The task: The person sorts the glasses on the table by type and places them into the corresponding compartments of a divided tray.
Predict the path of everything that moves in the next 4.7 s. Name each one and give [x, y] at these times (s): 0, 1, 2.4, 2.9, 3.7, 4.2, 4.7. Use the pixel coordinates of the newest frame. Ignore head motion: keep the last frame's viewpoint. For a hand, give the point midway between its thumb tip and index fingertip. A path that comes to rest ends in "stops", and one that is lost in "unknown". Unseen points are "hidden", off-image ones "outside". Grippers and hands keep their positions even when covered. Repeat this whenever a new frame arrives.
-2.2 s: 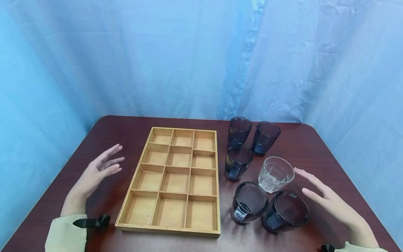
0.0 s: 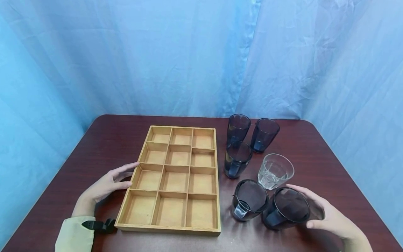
dark smoky glass tumbler: [286, 209] [286, 209] hidden [284, 230] [254, 223] [223, 201] [199, 180]

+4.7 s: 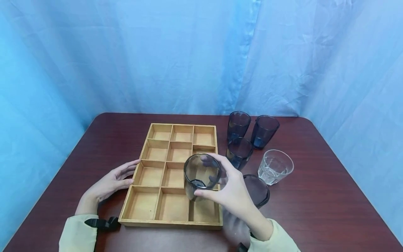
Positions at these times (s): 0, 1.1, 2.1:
dark smoky glass tumbler: [201, 176] [179, 145] [183, 140]
right hand: [203, 172] [183, 136] [188, 130]

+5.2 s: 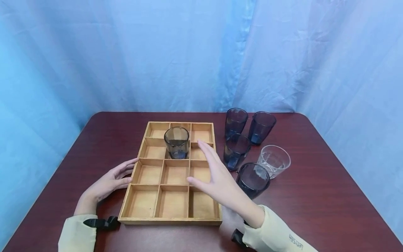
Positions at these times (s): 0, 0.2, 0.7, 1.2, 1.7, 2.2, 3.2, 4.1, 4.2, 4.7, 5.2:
dark smoky glass tumbler: [253, 181] [253, 181] [253, 181] [253, 181] [253, 181] [253, 184] [253, 183] [252, 185] [252, 186] [250, 188] [246, 188]
right hand: [195, 156] [204, 156] [222, 162] [245, 167] [254, 172] [256, 176] [257, 175] [255, 179] [254, 179] [252, 180] [249, 179]

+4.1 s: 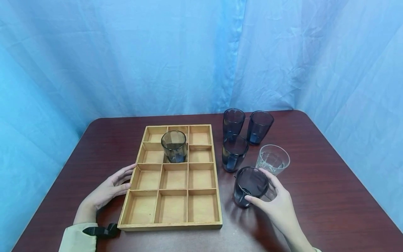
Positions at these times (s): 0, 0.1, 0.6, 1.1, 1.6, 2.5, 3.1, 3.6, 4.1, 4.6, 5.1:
dark smoky glass tumbler: [250, 186] [250, 188] [248, 189] [244, 190] [236, 180] [221, 161] [213, 151] [206, 145] [200, 142] stops
right hand: [254, 179] [253, 180] [251, 181] [248, 180] [242, 170] [227, 155] [219, 144] [211, 136] [204, 131] stops

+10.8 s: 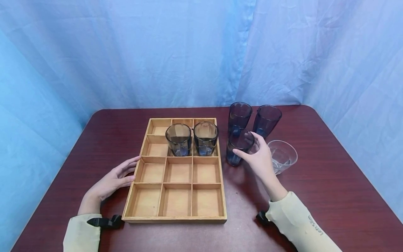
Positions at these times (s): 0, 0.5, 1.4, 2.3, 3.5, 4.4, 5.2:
dark smoky glass tumbler: [239, 147] [242, 148] [227, 148] [187, 155] [178, 164] stops
right hand: [245, 139] [247, 141] [231, 145] [191, 149] [183, 160] [193, 158] [249, 147]

